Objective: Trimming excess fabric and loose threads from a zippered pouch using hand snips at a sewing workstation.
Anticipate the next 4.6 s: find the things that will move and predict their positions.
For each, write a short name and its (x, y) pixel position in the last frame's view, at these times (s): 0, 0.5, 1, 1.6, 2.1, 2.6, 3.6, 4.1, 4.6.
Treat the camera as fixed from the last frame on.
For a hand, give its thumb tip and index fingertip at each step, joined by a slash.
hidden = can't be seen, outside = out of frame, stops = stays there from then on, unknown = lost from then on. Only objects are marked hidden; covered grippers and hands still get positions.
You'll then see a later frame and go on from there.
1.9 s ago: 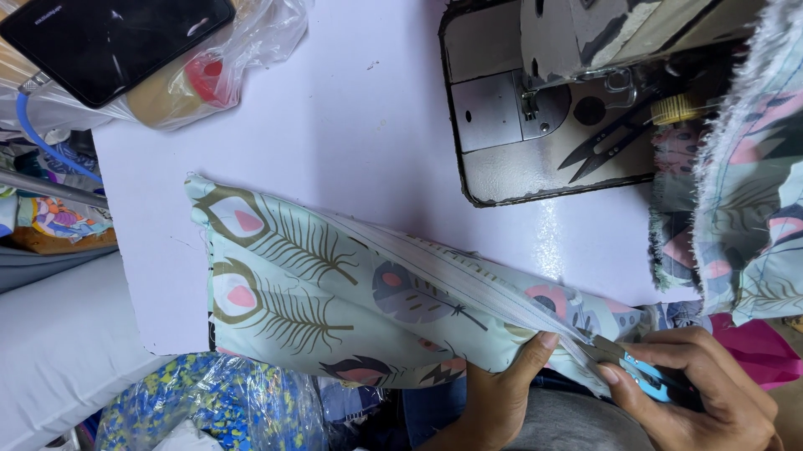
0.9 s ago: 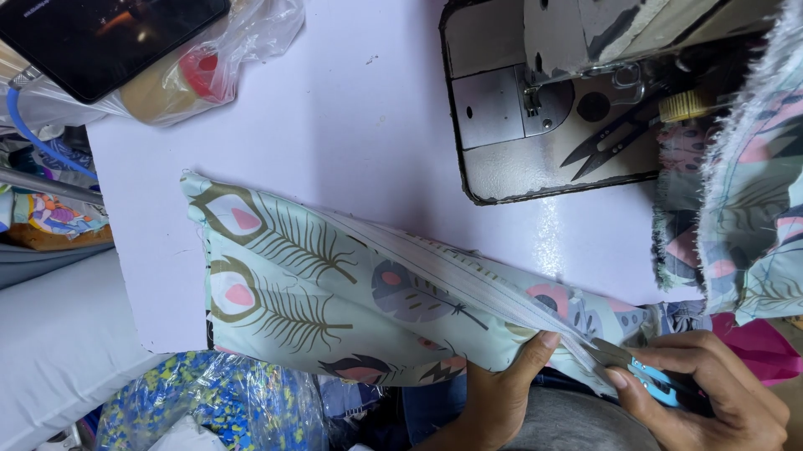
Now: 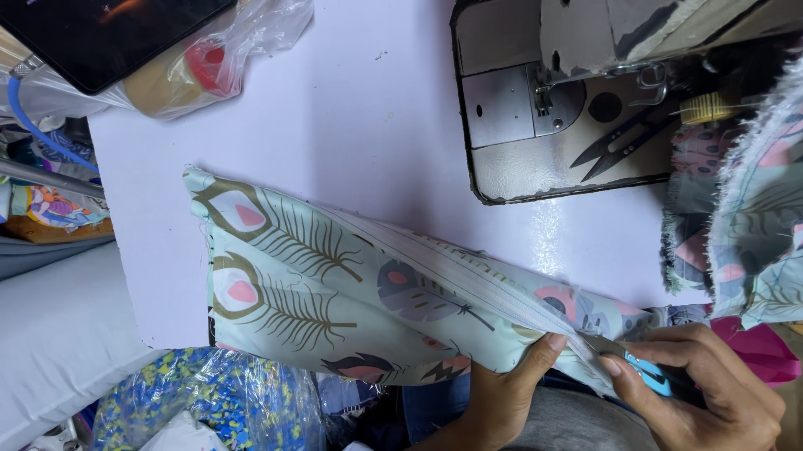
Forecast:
mint feather-print zippered pouch: (405, 299) (406, 301) (407, 302) (409, 301) (410, 301) (412, 299) (424, 318) (429, 320) (434, 322)
blue and black thread snips: (644, 368) (640, 367) (636, 365) (636, 365) (628, 362) (639, 352) (658, 370) (641, 362) (646, 365)
left hand: (559, 334)/(546, 304) (560, 334)/(553, 312) (560, 335)/(555, 310) (560, 336)/(555, 309) (560, 334)/(557, 309) (563, 335)/(554, 305) (537, 335)/(491, 284) (543, 339)/(512, 290) (546, 339)/(511, 289)
right hand: (599, 354)/(626, 349) (594, 357)/(626, 348) (591, 355)/(619, 347) (594, 353)/(619, 354) (586, 351)/(609, 353) (615, 346)/(627, 338) (614, 370)/(643, 353) (599, 364)/(617, 342) (604, 357)/(620, 348)

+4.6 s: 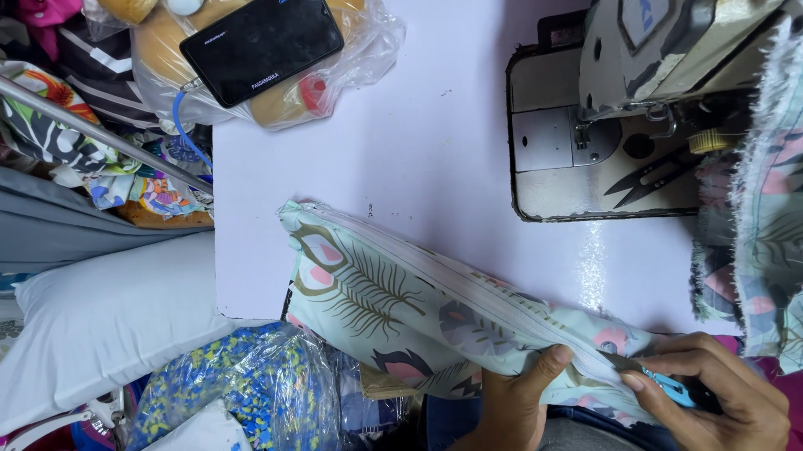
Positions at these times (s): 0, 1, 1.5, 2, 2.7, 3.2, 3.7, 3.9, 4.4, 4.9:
left hand: (565, 347)/(537, 300) (569, 349)/(536, 296) (571, 350)/(547, 304) (569, 350)/(531, 293) (571, 354)/(550, 312) (571, 354)/(545, 304) (570, 355)/(541, 303) (569, 355)/(535, 300) (568, 354)/(543, 307) (567, 355)/(545, 312)

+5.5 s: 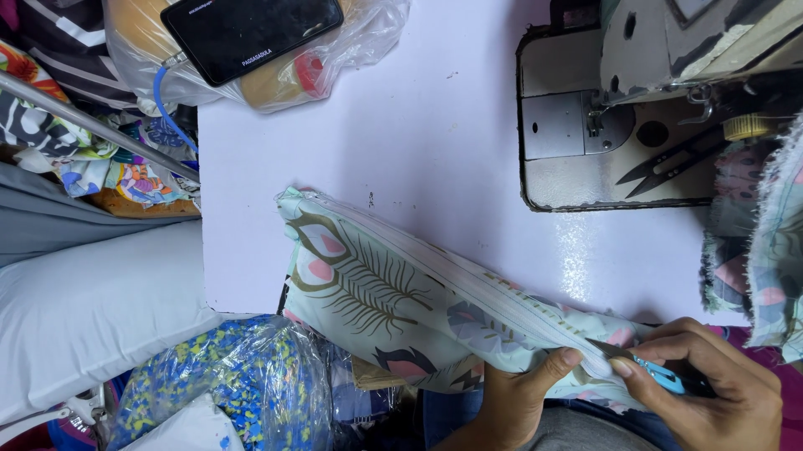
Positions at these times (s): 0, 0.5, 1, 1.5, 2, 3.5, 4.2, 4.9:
mint feather-print zippered pouch: (469, 318) (468, 317) (471, 318) (474, 318) (468, 311) (482, 293) stops
blue and black thread snips: (652, 370) (648, 366) (647, 369) (644, 366) (653, 367) (676, 326) (642, 321) (653, 328)
left hand: (574, 349)/(550, 306) (575, 350)/(552, 303) (578, 353)/(550, 304) (581, 352)/(558, 312) (545, 371)/(519, 327) (556, 307)/(510, 249) (555, 311)/(524, 258) (556, 312)/(530, 265)
right hand: (611, 363)/(627, 361) (606, 365)/(622, 360) (604, 363)/(619, 361) (600, 362)/(618, 358) (607, 376)/(630, 349) (638, 334)/(651, 301) (605, 341)/(624, 296) (613, 332)/(631, 304)

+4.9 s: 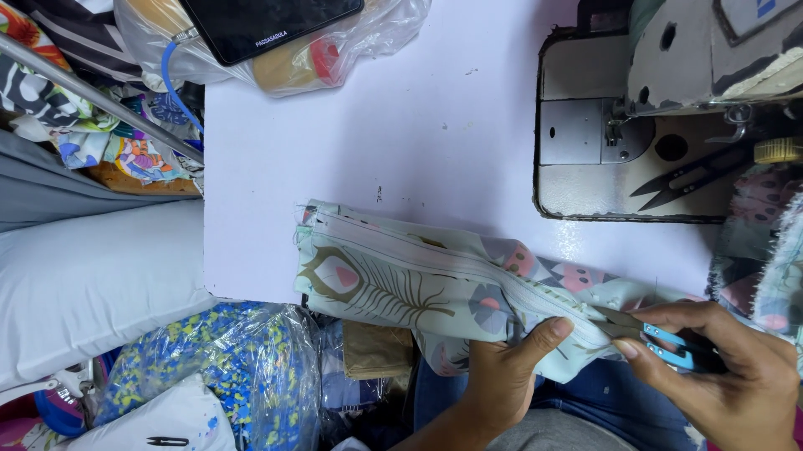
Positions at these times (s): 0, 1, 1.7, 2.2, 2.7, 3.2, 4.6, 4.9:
blue and black thread snips: (661, 341) (654, 338) (651, 338) (647, 343) (647, 340) (649, 338) stops
right hand: (620, 342)/(641, 315) (614, 354)/(633, 313) (614, 344)/(625, 315) stops

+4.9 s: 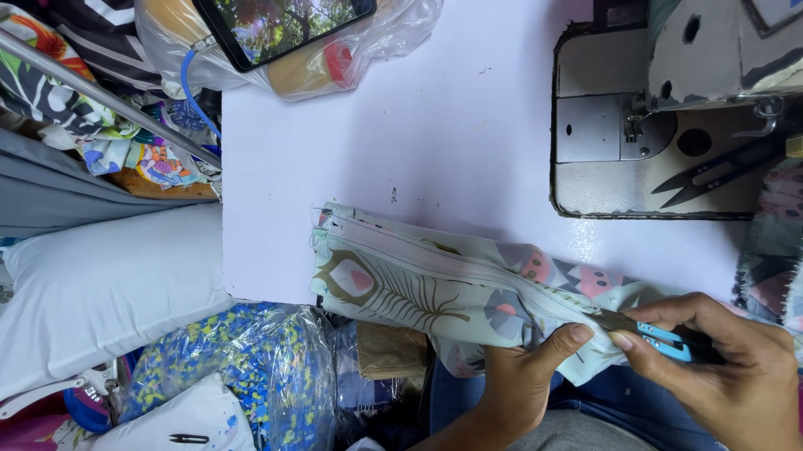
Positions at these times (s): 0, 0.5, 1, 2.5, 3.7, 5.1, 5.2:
blue and black thread snips: (660, 337) (667, 341) (667, 335) (644, 327) stops
left hand: (586, 324)/(556, 268) (586, 324)/(556, 265) (581, 324)/(555, 271) (550, 309)/(542, 298) (557, 313)/(542, 288) (559, 315)/(545, 288) (561, 315)/(550, 290)
right hand: (620, 341)/(636, 318) (623, 346)/(642, 319) (627, 335)/(642, 313) (605, 334)/(629, 306) (605, 333)/(627, 307) (601, 339)/(624, 303) (603, 340)/(626, 304)

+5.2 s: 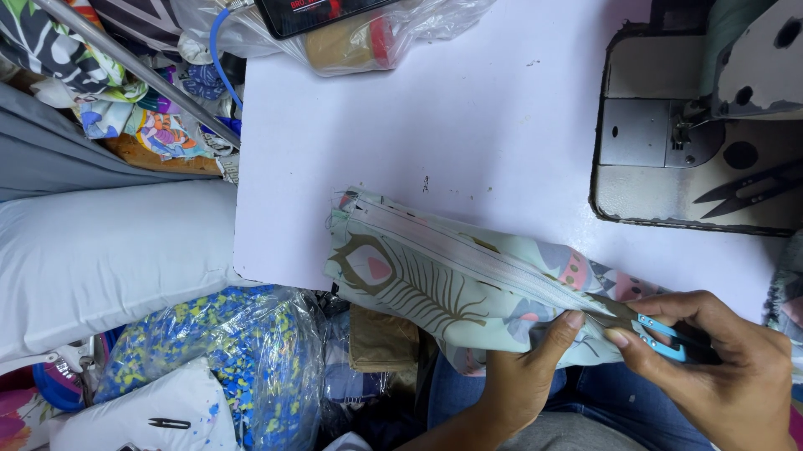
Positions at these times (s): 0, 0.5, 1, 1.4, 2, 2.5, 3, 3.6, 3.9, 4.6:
left hand: (577, 314)/(568, 288) (578, 315)/(569, 287) (580, 317)/(573, 294) (548, 313)/(529, 280) (549, 307)/(511, 257) (552, 312)/(516, 261) (552, 311)/(518, 261) (555, 314)/(515, 260) (555, 315)/(517, 260) (557, 317)/(525, 264)
right hand: (614, 341)/(639, 307) (615, 336)/(639, 309) (609, 337)/(632, 307) (619, 323)/(636, 307) (603, 337)/(628, 306) (606, 335)/(629, 310) (610, 337)/(634, 310) stops

